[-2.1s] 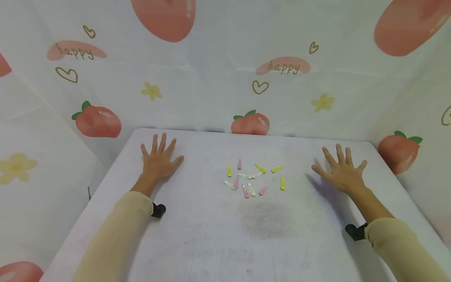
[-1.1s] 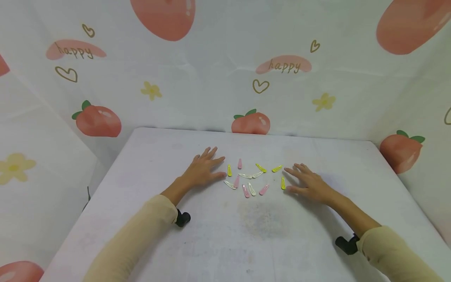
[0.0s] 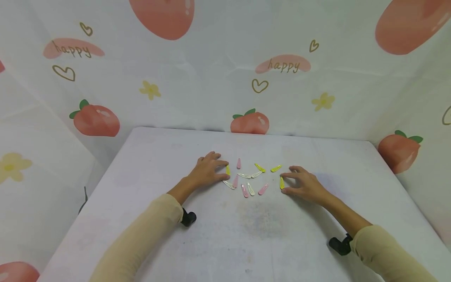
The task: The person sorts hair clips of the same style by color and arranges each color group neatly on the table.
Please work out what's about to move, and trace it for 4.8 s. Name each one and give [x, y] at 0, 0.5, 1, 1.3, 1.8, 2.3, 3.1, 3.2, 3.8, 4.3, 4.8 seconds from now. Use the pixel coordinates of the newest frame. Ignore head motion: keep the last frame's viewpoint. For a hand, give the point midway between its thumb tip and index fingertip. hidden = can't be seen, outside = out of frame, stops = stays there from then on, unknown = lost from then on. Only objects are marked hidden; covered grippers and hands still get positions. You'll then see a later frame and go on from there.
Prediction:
yellow hair clip: [228, 170] [206, 170] [196, 179] stops
yellow hair clip: [282, 183] [282, 183] [281, 183] [276, 182] [244, 174] [209, 180] [203, 179] stops
left hand: [226, 172] [204, 172] [193, 180] [193, 180] unknown
right hand: [281, 185] [281, 185] [281, 185] [274, 183] [242, 176] [206, 181] [200, 180] [201, 179] [250, 163] [262, 167] [258, 169]

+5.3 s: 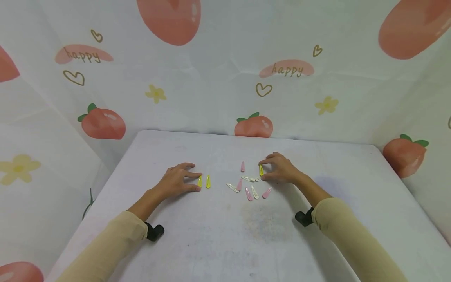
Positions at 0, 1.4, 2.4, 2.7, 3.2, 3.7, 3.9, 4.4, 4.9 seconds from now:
yellow hair clip: [261, 171] [216, 182] stops
yellow hair clip: [280, 172] [280, 172] [280, 172] [280, 172] [277, 172] [271, 170] [259, 169] [235, 173] [223, 181]
right hand: [259, 172] [212, 183] [283, 174] [281, 175] [277, 174] [269, 172] [257, 171] [233, 175] [220, 183]

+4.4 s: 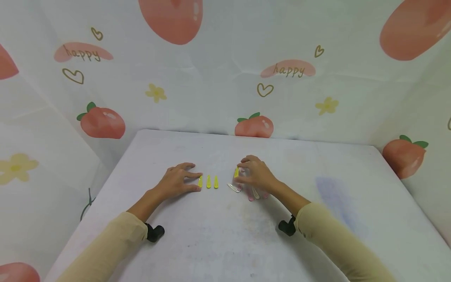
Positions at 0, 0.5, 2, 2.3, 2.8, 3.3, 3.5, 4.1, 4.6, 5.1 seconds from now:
yellow hair clip: [236, 173] [224, 181] stops
pink hair clip: [240, 185] [240, 185] [240, 185] [240, 185] [240, 185] [240, 185] [240, 185] [240, 185] [241, 185] [220, 188]
right hand: [233, 175] [220, 183] [268, 188] [273, 196] [269, 196] stops

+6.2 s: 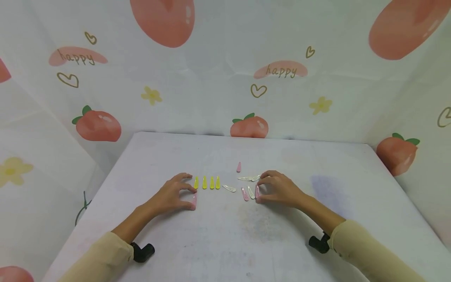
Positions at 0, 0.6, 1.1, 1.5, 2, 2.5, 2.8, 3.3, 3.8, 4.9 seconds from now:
pink hair clip: [257, 193] [218, 199] [204, 202] stops
pink hair clip: [239, 168] [239, 168] [239, 168] [239, 168] [239, 168] [239, 167] [239, 168] [232, 178] [218, 195] [211, 200]
right hand: [255, 194] [216, 200] [201, 203] [205, 197] [236, 170] [237, 169] [236, 170] [229, 179] [214, 197] [220, 199]

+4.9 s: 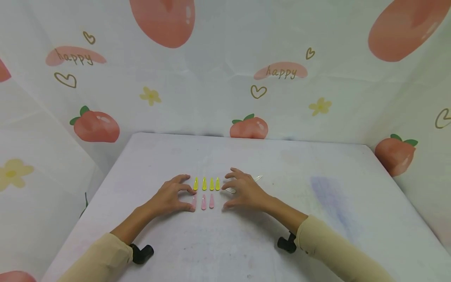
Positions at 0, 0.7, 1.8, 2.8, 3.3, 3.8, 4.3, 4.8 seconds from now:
pink hair clip: hidden [245, 194] [222, 202] stops
right hand: [220, 200] [241, 197] [219, 204] [249, 188] [258, 185] [254, 182] [257, 182] [258, 182]

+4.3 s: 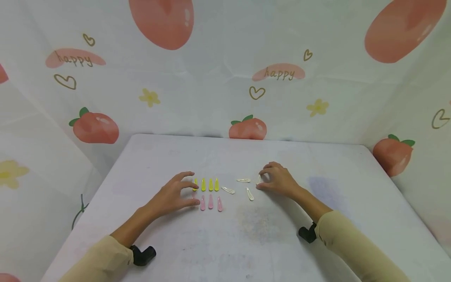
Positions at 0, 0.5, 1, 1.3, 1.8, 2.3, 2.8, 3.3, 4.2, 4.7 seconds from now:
white hair clip: [229, 190] [229, 190] [228, 190] [228, 189] [235, 199] [234, 204] stops
white hair clip: [258, 179] [259, 180] [260, 180] [259, 179] [259, 180] [260, 180] [249, 193] [243, 203] stops
left hand: [196, 198] [223, 203] [225, 195] [226, 192] [233, 202] [233, 207] stops
right hand: [256, 183] [257, 182] [257, 183] [257, 183] [257, 182] [257, 183] [248, 196] [240, 207] [247, 195] [248, 196]

